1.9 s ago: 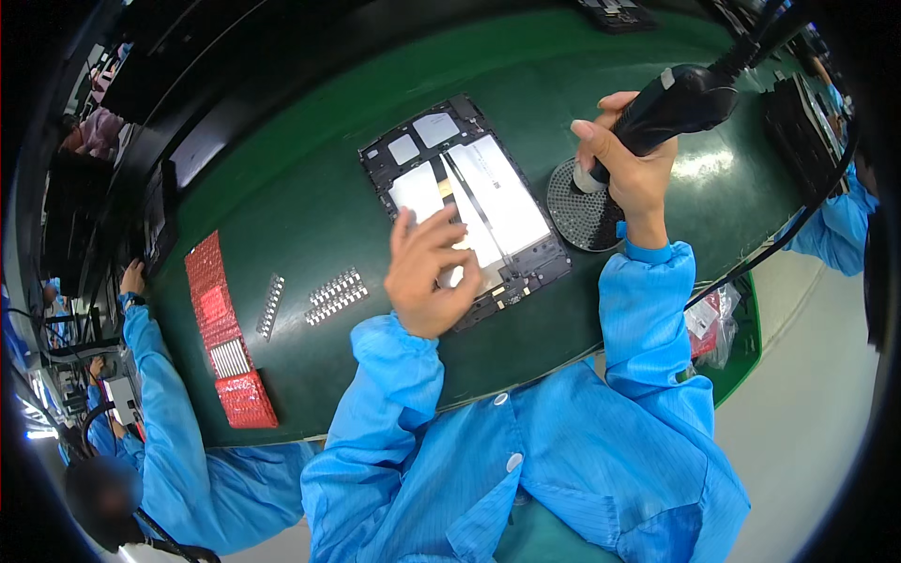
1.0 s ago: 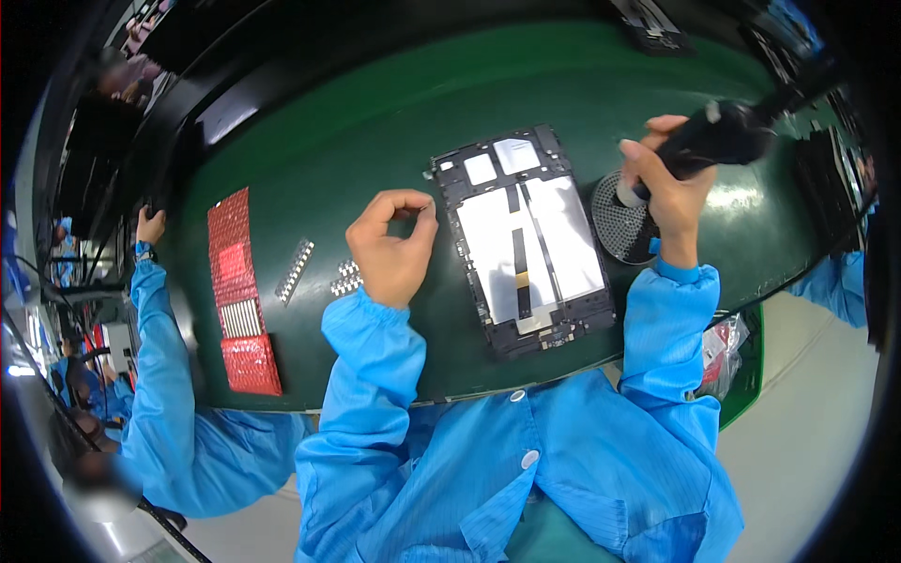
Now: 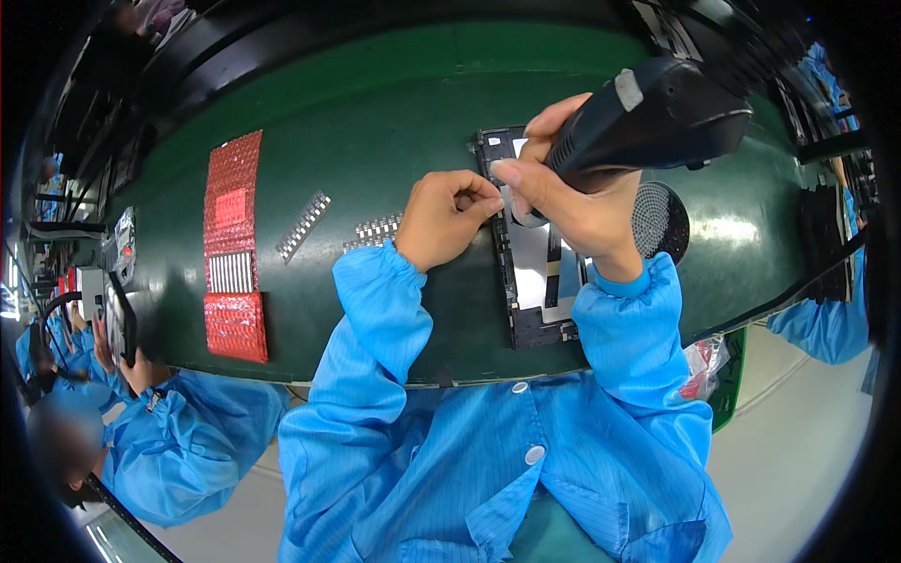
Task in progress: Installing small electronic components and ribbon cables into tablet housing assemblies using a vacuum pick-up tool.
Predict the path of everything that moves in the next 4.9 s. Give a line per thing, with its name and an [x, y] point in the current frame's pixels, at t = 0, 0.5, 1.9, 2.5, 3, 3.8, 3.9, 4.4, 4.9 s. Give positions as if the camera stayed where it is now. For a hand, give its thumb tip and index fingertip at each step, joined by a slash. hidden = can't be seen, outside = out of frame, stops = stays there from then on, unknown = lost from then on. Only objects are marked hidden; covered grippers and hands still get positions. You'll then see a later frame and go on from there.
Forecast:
black electric screwdriver: [636, 127] [599, 110] [743, 171] [729, 164] [632, 80] [583, 81] [585, 81] [587, 117] [667, 111]
wide strip of small metal components: [373, 234] [373, 234] [390, 236] [379, 234] [406, 220] [386, 212] stops
left hand: [495, 206]/[492, 202] [498, 203]/[489, 198] [375, 255]/[353, 229] [352, 240]/[346, 230] [407, 207]/[405, 197] [368, 188]/[366, 178] [367, 191]/[368, 179] [361, 193]/[363, 174] [534, 310]/[539, 278]
right hand: [500, 166]/[532, 122] [477, 159]/[498, 120] [679, 150]/[696, 142] [665, 149]/[683, 140] [495, 122]/[523, 82] [465, 139]/[487, 101] [467, 138]/[488, 101] [461, 162]/[486, 125] [539, 121]/[567, 80]

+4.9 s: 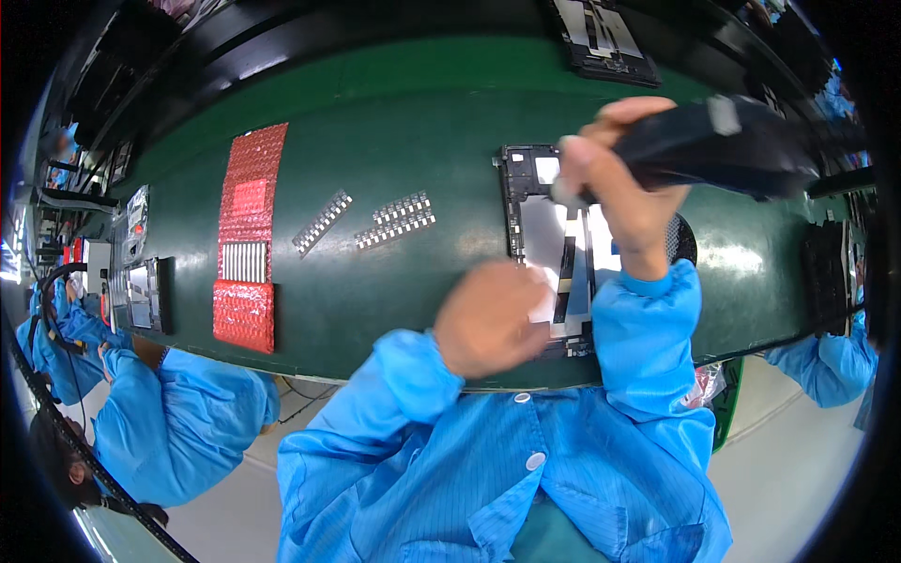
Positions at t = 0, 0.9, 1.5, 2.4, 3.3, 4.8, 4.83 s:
black electric screwdriver: [690, 148] [670, 239] [663, 241] [710, 210] [753, 205] [633, 146] [630, 145]
black tablet housing with silver panels: [563, 251] [409, 23] [279, 60] stops
black tablet housing with silver panels: [605, 39] [605, 39] [572, 12] [566, 216] [561, 261] stops
left hand: [543, 325]/[551, 295] [447, 87]/[456, 67] [529, 57]/[542, 24] [526, 274]/[510, 200] [515, 227]/[514, 197] [514, 218]/[503, 222] [513, 218]/[503, 222]
right hand: [570, 146]/[600, 109] [603, 249]/[619, 219] [603, 257]/[618, 229] [641, 205]/[662, 182] [699, 188]/[714, 179] [518, 183]/[540, 139] [516, 183]/[537, 140]

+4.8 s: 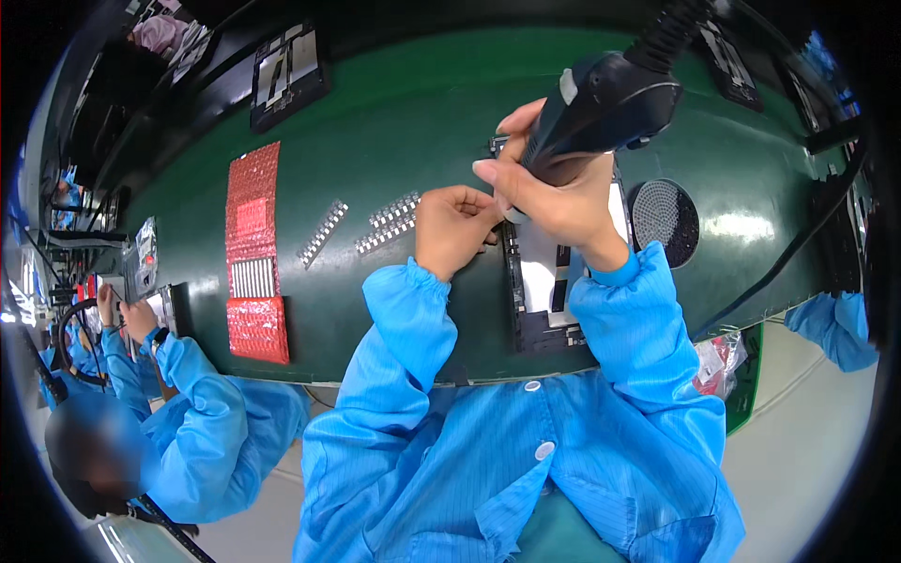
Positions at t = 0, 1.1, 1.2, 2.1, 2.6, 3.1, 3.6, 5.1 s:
black electric screwdriver: [597, 115] [595, 122] [592, 131] [769, 175] [740, 155] [771, 175] [583, 83] [735, 181]
black tablet housing with silver panels: [558, 249] [558, 249] [558, 249] [558, 249] [558, 249] [558, 249] [558, 249] [546, 197]
wide strip of small metal components: [389, 222] [389, 222] [389, 222] [398, 225] [391, 222] [413, 203] hidden [389, 210]
left hand: [503, 206]/[495, 212] [502, 211]/[499, 215] [501, 211]/[498, 215] [384, 246]/[363, 219] [376, 229]/[368, 217] [412, 213]/[405, 209] [428, 188]/[425, 178] [557, 317]/[562, 277]
right hand: [488, 171]/[502, 126] [481, 173]/[500, 131] [476, 185]/[497, 144] [711, 155]/[729, 145] [679, 143]/[694, 139] [686, 147]/[713, 128] [471, 147]/[488, 107] [745, 203]/[697, 135]

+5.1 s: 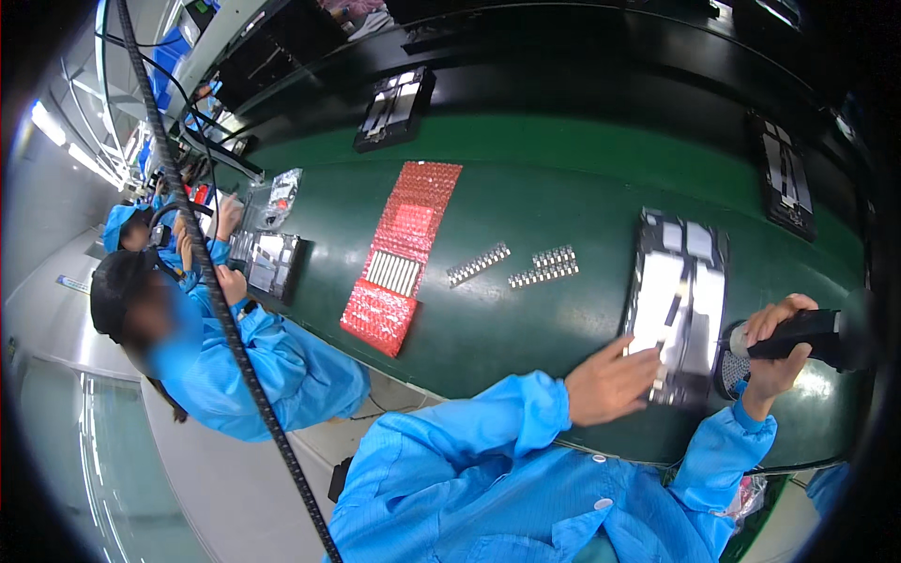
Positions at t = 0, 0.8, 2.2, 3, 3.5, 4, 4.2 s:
black electric screwdriver: [805, 335] [726, 309] [750, 299] [819, 307] [812, 301] [821, 325] [804, 323]
black tablet housing with silver panels: [676, 307] [505, 104] stops
black tablet housing with silver panels: [783, 173] [783, 173] [692, 214] [666, 321] stops
left hand: [636, 405]/[655, 374] [688, 215]/[707, 183] [618, 272]/[653, 244] [619, 406]/[630, 403] [585, 325]/[590, 315] [620, 296]/[618, 290] [629, 284]/[626, 279]
right hand: [806, 355]/[791, 290] [735, 341]/[707, 314] [766, 335]/[728, 308] [831, 327]/[799, 278] [823, 317]/[792, 273] [838, 365]/[806, 281] [830, 365]/[780, 273]

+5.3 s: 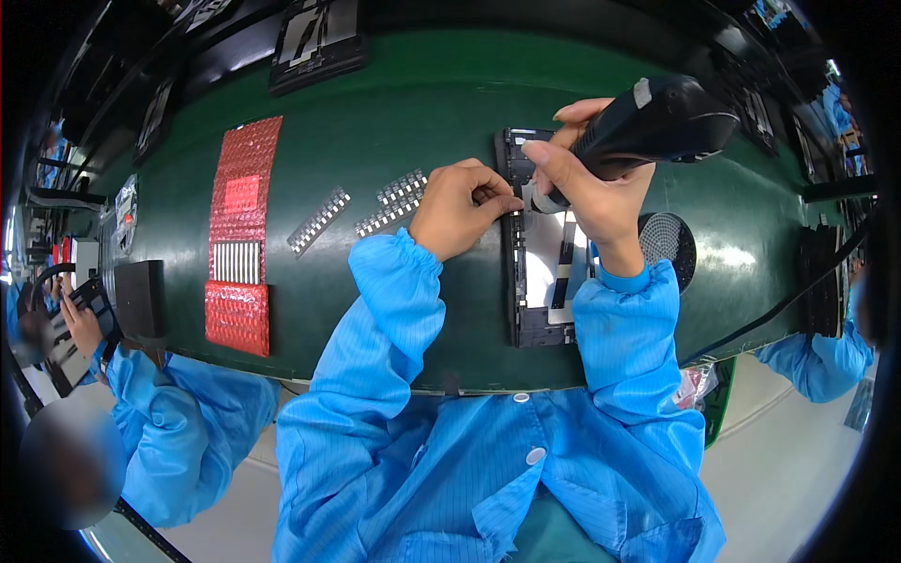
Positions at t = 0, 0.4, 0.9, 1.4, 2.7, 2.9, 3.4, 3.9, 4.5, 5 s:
black electric screwdriver: [645, 129] [665, 137] [644, 132] [641, 132] [758, 212] [754, 211] [785, 217] [635, 102] [625, 114] [724, 156]
left hand: [510, 204]/[507, 195] [517, 205]/[512, 198] [509, 205]/[504, 200] [511, 202]/[505, 201] [494, 196]/[483, 194] [491, 193]/[483, 193] [502, 198]/[497, 197] [512, 199]/[507, 199] stops
right hand: [531, 148]/[560, 112] [539, 150]/[567, 115] [518, 157]/[547, 118] [513, 159]/[543, 123] [702, 188]/[719, 184] [698, 187]/[716, 184] [708, 178]/[734, 164] [524, 133]/[551, 101] [510, 144]/[538, 119] [618, 144]/[646, 118]

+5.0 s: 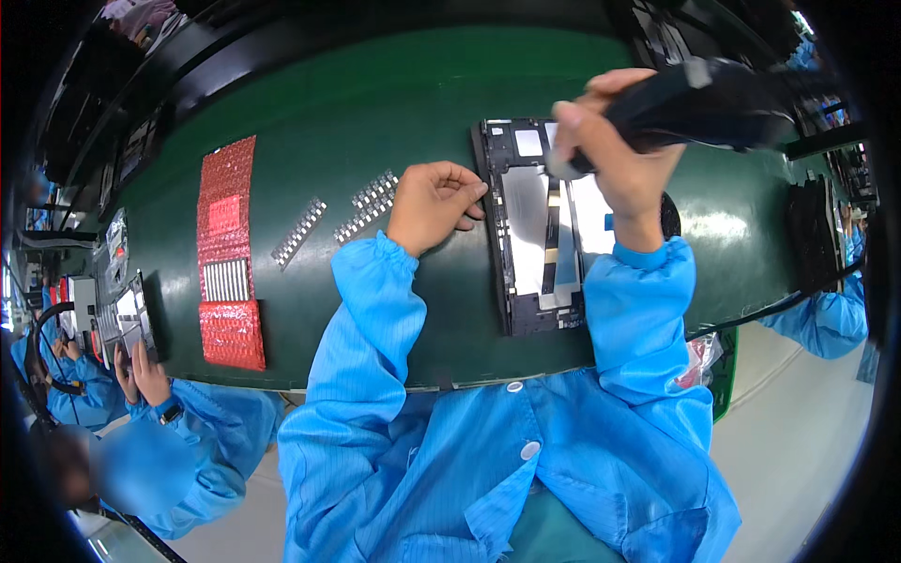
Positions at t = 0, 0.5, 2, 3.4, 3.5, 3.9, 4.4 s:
black electric screwdriver: [676, 110] [732, 178] [630, 176] [566, 182] [571, 182] [563, 178] [582, 164]
black tablet housing with silver panels: [543, 228] [540, 219] [408, 17] stops
black tablet housing with silver panels: [664, 38] [664, 38] [664, 38] [664, 38] [648, 39] [648, 18] [603, 93]
wide strip of small metal components: [367, 205] [367, 205] [379, 221] hidden hidden hidden hidden
left hand: [478, 188]/[477, 188] [547, 328]/[562, 306] [363, 224]/[354, 216] [560, 72]/[585, 35] [551, 62]/[575, 33] [563, 23]/[577, 3] [453, 190]/[480, 146]
right hand: [565, 116]/[589, 87] [657, 159]/[686, 138] [563, 192]/[584, 164] [564, 213]/[577, 170] [568, 214]/[582, 172] [560, 210]/[578, 165] [576, 203]/[585, 171]

